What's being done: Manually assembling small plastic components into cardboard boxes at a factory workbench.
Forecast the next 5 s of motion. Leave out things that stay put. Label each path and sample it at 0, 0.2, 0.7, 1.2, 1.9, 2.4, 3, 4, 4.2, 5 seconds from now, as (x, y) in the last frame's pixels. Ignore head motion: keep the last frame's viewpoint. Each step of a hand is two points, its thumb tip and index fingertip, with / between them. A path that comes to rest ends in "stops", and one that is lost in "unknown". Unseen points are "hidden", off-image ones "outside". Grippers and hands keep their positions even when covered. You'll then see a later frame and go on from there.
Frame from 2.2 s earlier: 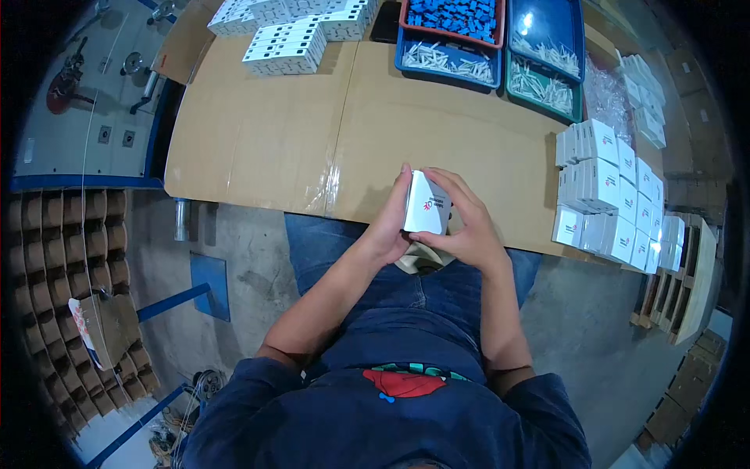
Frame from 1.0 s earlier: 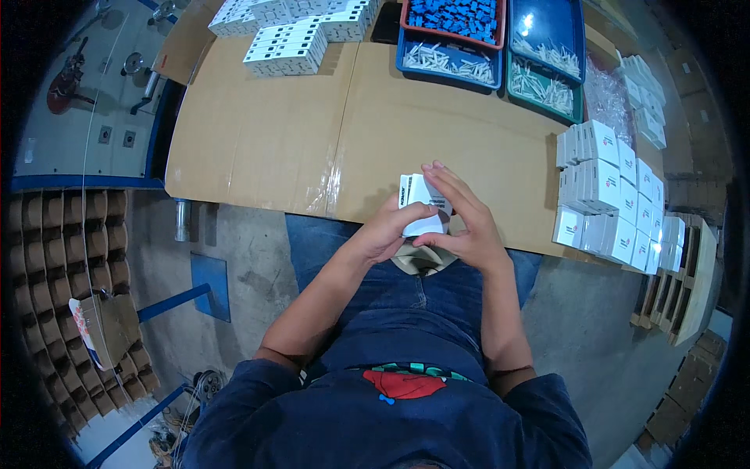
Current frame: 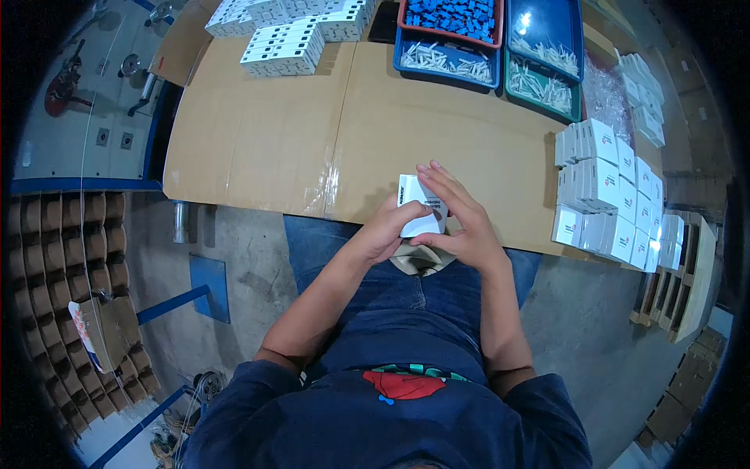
white square plastic lid with logo: (424, 205) (419, 195) (402, 191) (432, 202) (427, 201) (421, 200) (415, 190) (416, 209) (424, 215) (441, 209)
white square plastic housing base: (414, 200) (414, 196) (403, 190) (410, 200) (415, 201) (412, 197) (415, 185) (415, 195) (423, 203) (442, 198)
left hand: (425, 207)/(435, 191) (423, 199)/(435, 178) (404, 194)/(420, 167) (386, 166)/(435, 174) (390, 166)/(435, 177) (424, 201)/(432, 186) (414, 188)/(423, 173) (421, 219)/(427, 196) (426, 228)/(436, 198) (435, 222)/(436, 182)
right hand: (416, 243)/(420, 177) (414, 230)/(449, 154) (424, 209)/(454, 172) (420, 237)/(433, 169) (416, 235)/(431, 167) (414, 237)/(426, 169) (424, 210)/(437, 190) (431, 218)/(446, 164) (435, 223)/(433, 181) (449, 217)/(448, 181)

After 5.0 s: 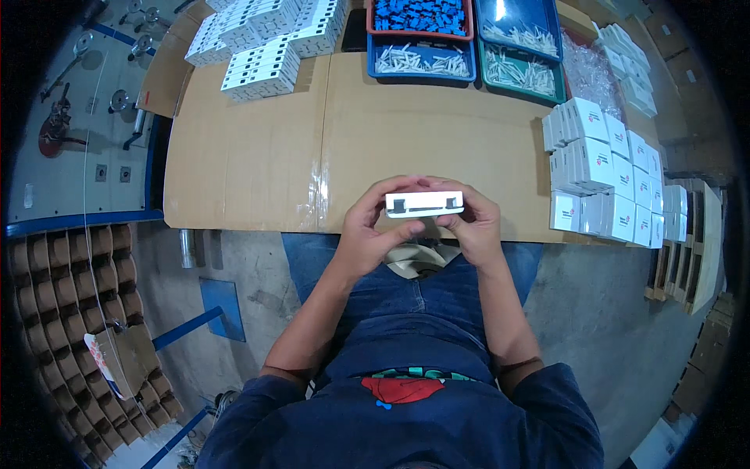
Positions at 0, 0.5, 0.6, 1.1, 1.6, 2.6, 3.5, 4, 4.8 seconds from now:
white square plastic lid with logo: (424, 213) (429, 218) (428, 218) (427, 207) (412, 200) (465, 159) (457, 159) stops
white square plastic housing base: (424, 202) (428, 205) (427, 207) (427, 194) (396, 197) (391, 178) (391, 171) (391, 172) (414, 187)
left hand: (420, 226)/(417, 186) (414, 223)/(415, 192) (413, 224)/(416, 192) (415, 216)/(417, 182) (378, 166)/(414, 160) (370, 156)/(409, 153) (371, 154)/(406, 149) (372, 155)/(407, 149) (385, 163)/(425, 154)
right hand: (433, 220)/(428, 184) (433, 226)/(432, 193) (433, 228)/(432, 193) (433, 216)/(434, 175) (404, 229)/(418, 159) (442, 184)/(472, 133) (407, 16)/(407, 9) (416, 10)/outside (488, 143)/(477, 116)

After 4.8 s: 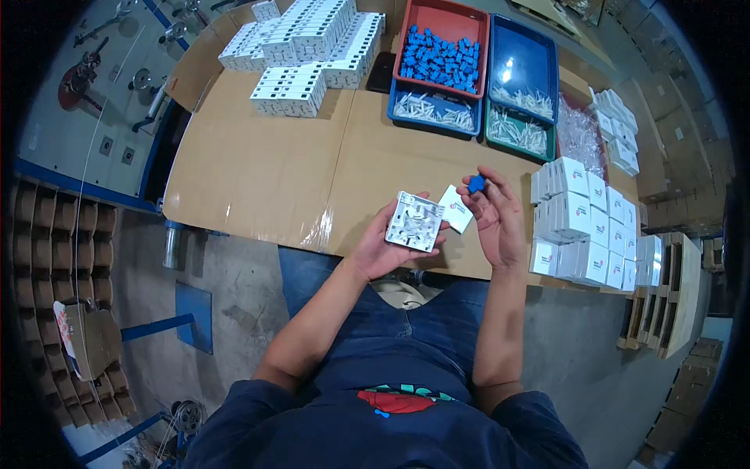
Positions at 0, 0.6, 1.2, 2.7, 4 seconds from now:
white square plastic lid with logo: (456, 208) (456, 208) (456, 208) (454, 205) (477, 217)
white square plastic housing base: (415, 222) (434, 241) (432, 239) (389, 217) (412, 229)
small blue plastic connector: (476, 184) (437, 223) (428, 219) (369, 200) (395, 209)
left hand: (393, 197)/(428, 194) (409, 209)/(449, 214) (406, 208)/(443, 210) (357, 194)/(395, 186) (382, 203)/(423, 201)
right hand: (486, 189)/(479, 166) (437, 241)/(440, 210) (429, 235)/(432, 204) (452, 228)/(460, 195) (506, 231)/(477, 181)

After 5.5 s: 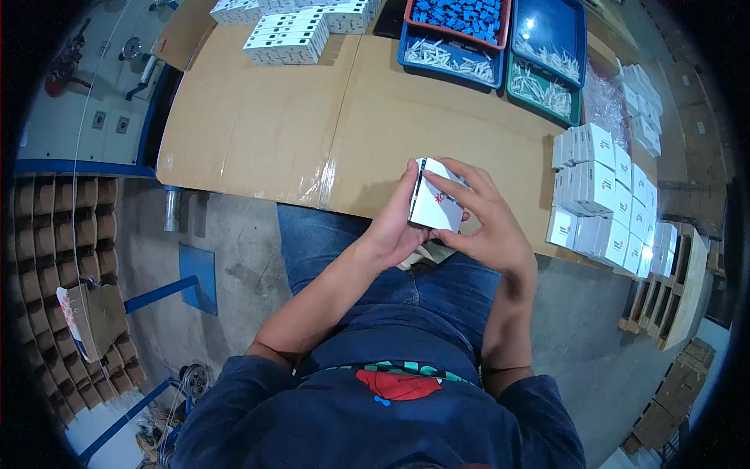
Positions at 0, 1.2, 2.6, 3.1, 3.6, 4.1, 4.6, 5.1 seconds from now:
white square plastic lid with logo: (439, 197) (438, 200) (399, 181) (377, 182) (415, 178) (441, 193) stops
white square plastic housing base: (422, 196) (427, 199) (402, 178) (398, 184) (416, 178) (418, 191) (419, 188) (424, 189)
left hand: (409, 163)/(452, 173) (410, 165)/(451, 177) (398, 207)/(424, 160) (377, 206)/(412, 156) (423, 195)/(434, 168) (400, 160)/(450, 172) (402, 160)/(447, 169) (402, 159)/(444, 170)
right hand: (444, 235)/(428, 175) (445, 239)/(428, 181) (413, 212)/(412, 206) (400, 243)/(416, 229) (432, 212)/(447, 144) (426, 236)/(441, 157) (425, 231)/(442, 155) (424, 230)/(438, 155)

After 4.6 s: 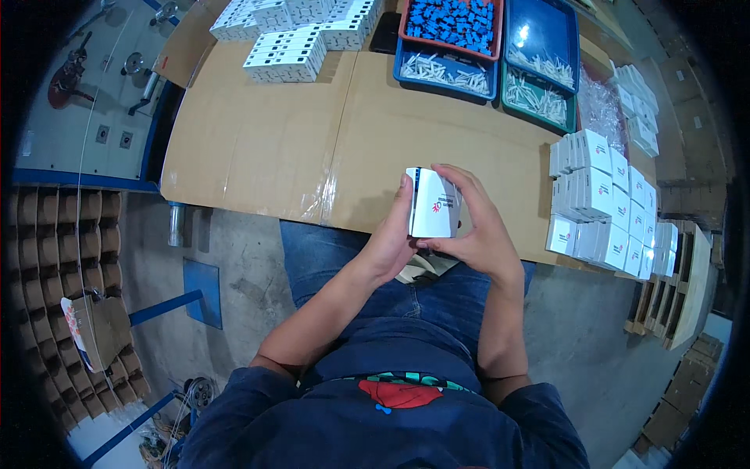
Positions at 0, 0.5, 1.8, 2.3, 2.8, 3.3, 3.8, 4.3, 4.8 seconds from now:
white square plastic lid with logo: (436, 204) (433, 205) (411, 189) (403, 183) (398, 176) (408, 183) (399, 215) (407, 233) (409, 232)
white square plastic housing base: (417, 203) (422, 204) (412, 198) (408, 193) (405, 189) (411, 191) (394, 201) (404, 220) (406, 220)
left hand: (400, 176)/(445, 183) (400, 175)/(442, 184) (395, 187)/(438, 178) (385, 178)/(432, 170) (382, 173)/(428, 164) (394, 183)/(429, 168) (417, 231)/(427, 183) (426, 243)/(444, 193) (426, 244)/(444, 199)
right hand: (424, 244)/(439, 169) (423, 243)/(434, 170) (416, 234)/(444, 157) (413, 230)/(440, 157) (415, 224)/(442, 156) (427, 207)/(443, 166) (424, 225)/(426, 197) (434, 229)/(433, 195) (437, 224)/(432, 198)

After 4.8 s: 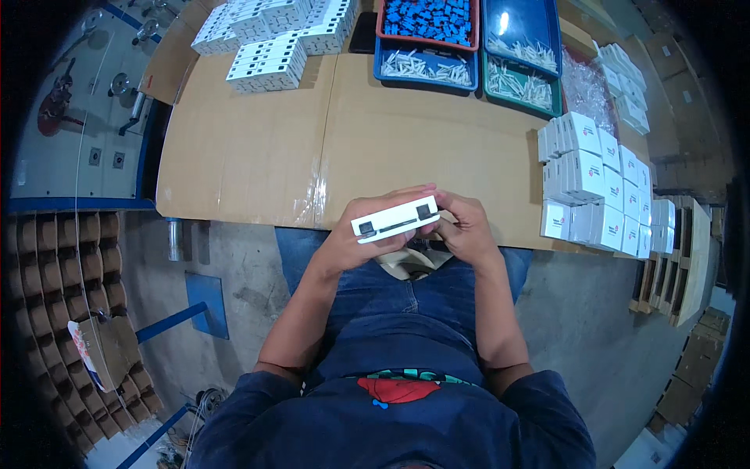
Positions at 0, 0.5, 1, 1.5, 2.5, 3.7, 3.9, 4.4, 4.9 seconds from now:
white square plastic lid with logo: (398, 230) (418, 207) (438, 209) (442, 216) (436, 215) stops
white square plastic housing base: (395, 218) (414, 196) (436, 198) (441, 202) (436, 203) (437, 199) (435, 201) (437, 205) (433, 199)
left hand: (415, 241)/(430, 194) (415, 228)/(423, 191) (428, 230)/(420, 183) (424, 221)/(421, 188) (421, 221)/(417, 192) (422, 216)/(418, 190) (420, 218)/(417, 191) (425, 219)/(420, 196) (419, 218)/(416, 188)
right hand: (427, 220)/(419, 194) (415, 217)/(434, 161) (425, 221)/(435, 184) (436, 227)/(442, 191) (435, 224)/(436, 194) (442, 218)/(437, 188) (441, 220)/(435, 189) (446, 220)/(436, 193) (441, 216)/(438, 185)

